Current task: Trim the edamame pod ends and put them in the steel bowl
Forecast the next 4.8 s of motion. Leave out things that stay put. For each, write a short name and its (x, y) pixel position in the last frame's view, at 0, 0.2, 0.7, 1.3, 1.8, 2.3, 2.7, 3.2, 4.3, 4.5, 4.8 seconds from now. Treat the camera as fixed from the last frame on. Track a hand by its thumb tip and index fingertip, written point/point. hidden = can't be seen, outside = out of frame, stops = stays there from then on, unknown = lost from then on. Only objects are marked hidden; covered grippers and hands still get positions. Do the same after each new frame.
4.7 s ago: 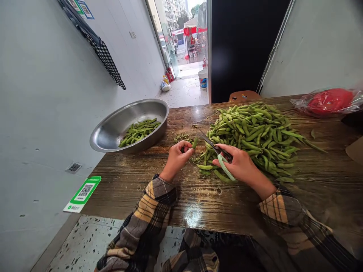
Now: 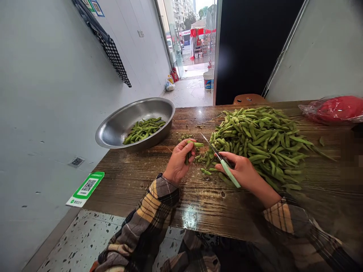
green edamame pod: (197, 144) (198, 148) (201, 154) (202, 155) hidden hidden hidden hidden hidden hidden hidden
green edamame pod: hidden hidden hidden hidden (203, 169) (198, 143) (202, 149) (196, 152) (200, 148) (201, 148) (197, 147)
left hand: (195, 144)/(195, 144) (198, 146)/(200, 145) (206, 151)/(205, 159) (206, 153)/(206, 160) (202, 172)/(205, 171) (197, 149)/(196, 148) (202, 153)/(201, 152) (205, 154)/(202, 154) (200, 149)/(199, 148) (202, 149)/(201, 149) (196, 145)/(196, 147)

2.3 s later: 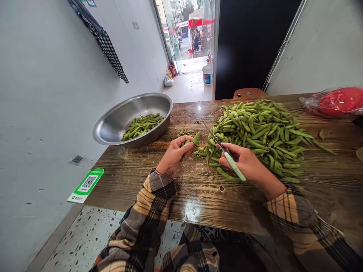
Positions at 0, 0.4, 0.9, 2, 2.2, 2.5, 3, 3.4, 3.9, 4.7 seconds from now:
scissors with mint green handles: (224, 151) (222, 157) (218, 159) (218, 156) (217, 156) (222, 152) (227, 147) (225, 148) (225, 148) (231, 147)
green edamame pod: (196, 138) (201, 145) (194, 147) (198, 144) (199, 144) (195, 142) hidden hidden hidden hidden
green edamame pod: hidden hidden hidden hidden hidden (214, 164) (214, 164) (214, 164) (196, 146) (166, 132)
left hand: (195, 144)/(194, 143) (200, 148)/(199, 148) (203, 150)/(201, 150) (198, 144)/(197, 143) (200, 144)/(199, 145) (194, 140)/(194, 142) (206, 159)/(212, 154) (208, 153)/(209, 153) (195, 140)/(197, 138) (166, 131)/(166, 132)
right hand: (218, 160)/(217, 147) (216, 166)/(212, 152) (214, 167)/(212, 155) (214, 165)/(213, 149) (213, 164)/(213, 149) (217, 158)/(217, 145) (221, 152)/(222, 140) (220, 153)/(220, 141) (219, 154)/(220, 142) (221, 154)/(224, 144)

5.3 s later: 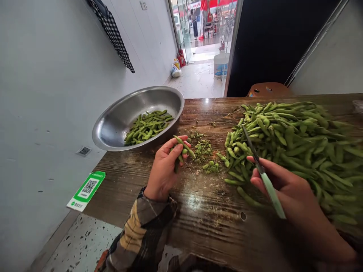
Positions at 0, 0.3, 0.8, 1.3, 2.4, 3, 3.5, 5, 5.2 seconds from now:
scissors with mint green handles: (261, 171) (257, 174) (244, 175) (244, 174) (246, 171) (242, 169) (240, 170) (264, 159) (260, 159)
green edamame pod: (185, 147) (214, 155) (218, 166) (218, 166) (222, 158) (221, 155) (219, 158) hidden hidden
small heap of pod trimmings: (202, 149) (202, 149) (202, 149) (202, 149) (202, 149) (202, 149) (202, 149) (206, 156) (202, 142)
left hand: (187, 146)/(188, 139) (217, 153)/(218, 150) (228, 167)/(227, 165) (226, 165)/(223, 165) (219, 157)/(213, 153) (218, 154)/(212, 150) (217, 154)/(209, 150) (217, 199)/(222, 176) (203, 160)/(205, 151)
right hand: (250, 179)/(249, 160) (247, 184)/(244, 159) (239, 190)/(234, 164) (240, 185)/(235, 167) (239, 183)/(239, 159) (237, 180)/(235, 161) (235, 178)/(232, 165) (259, 167)/(252, 150) (256, 165)/(250, 150)

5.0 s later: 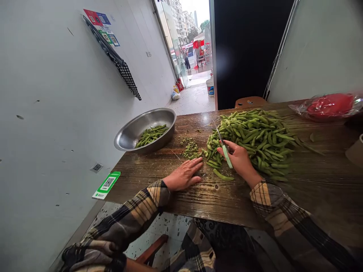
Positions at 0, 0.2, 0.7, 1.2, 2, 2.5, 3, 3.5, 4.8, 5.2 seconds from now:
scissors with mint green handles: (223, 146) (223, 147) (222, 147) (218, 149) (211, 157) (214, 156) (214, 157) (212, 160) stops
small heap of pod trimmings: (191, 150) (190, 143) (185, 143) stops
left hand: (200, 179)/(204, 164) (191, 155)/(193, 149) (204, 156)/(206, 154) (194, 144)/(193, 147) (197, 148)/(198, 149) (199, 150)/(201, 152) (198, 149)/(199, 151) (198, 151)/(198, 155) (197, 149)/(196, 149) (197, 149)/(195, 150)
right hand: (218, 149)/(219, 142) (218, 149)/(219, 143) (217, 149)/(218, 143) (213, 152)/(215, 144) (210, 166)/(208, 152) (210, 164)/(210, 151) (211, 167)/(209, 152) (210, 167)/(207, 155) stops

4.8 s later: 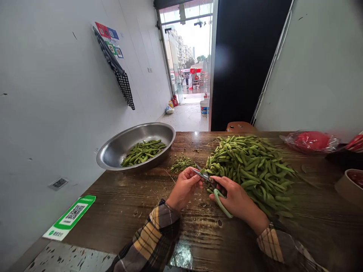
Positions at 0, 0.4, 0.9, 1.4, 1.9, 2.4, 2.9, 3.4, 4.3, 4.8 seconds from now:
scissors with mint green handles: (214, 185) (214, 187) (214, 186) (225, 176) (225, 175) (233, 170) (232, 171) (227, 177) (220, 182) (218, 184)
long curved edamame pod: hidden hidden hidden hidden hidden (206, 217) (203, 199) (201, 182) (200, 182) (202, 184)
left hand: (203, 175)/(200, 174) (203, 175)/(199, 175) (201, 176)/(197, 175) (222, 208)/(225, 200) (216, 200)/(217, 202) (220, 196)/(223, 195) (212, 216)/(209, 209) (202, 175)/(198, 177) (198, 169)/(195, 172) (201, 173)/(202, 175)
right hand: (212, 196)/(210, 178) (211, 196)/(209, 180) (212, 193)/(209, 179) (221, 180)/(220, 168) (220, 180)/(220, 169) (227, 176)/(227, 164) (226, 177)/(227, 164) (220, 182)/(221, 171) (216, 186)/(215, 174) (215, 193)/(213, 176)

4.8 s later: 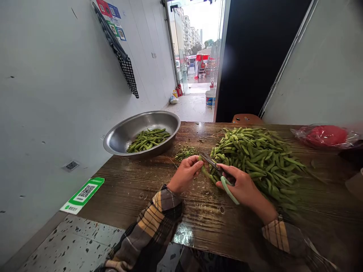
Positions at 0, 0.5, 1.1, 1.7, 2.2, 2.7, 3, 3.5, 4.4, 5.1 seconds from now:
scissors with mint green handles: (221, 174) (219, 178) (224, 171) (221, 174) (218, 175) (238, 161) (233, 166) (231, 165) (219, 174) (223, 171)
long curved edamame pod: (206, 172) (208, 179) (202, 161) (202, 158) (199, 160) (199, 169) hidden hidden hidden hidden
green edamame pod: hidden hidden hidden hidden hidden hidden (218, 178) (205, 172) (198, 162) (197, 155)
left hand: (205, 162)/(206, 164) (211, 169)/(210, 174) (198, 156)/(197, 157) (199, 157)/(198, 157) (195, 155)/(194, 158) (199, 159)/(200, 161) (217, 181)/(221, 180) (214, 173)/(211, 176) (210, 167)/(207, 165) (198, 157)/(193, 157)
right hand: (218, 182)/(216, 165) (216, 187)/(214, 168) (219, 177)/(219, 163) (216, 181)/(216, 165) (214, 183)/(213, 169) (232, 166)/(231, 154) (226, 168)/(226, 157) (225, 169)/(226, 158) (217, 187)/(215, 167) (218, 178)/(219, 164)

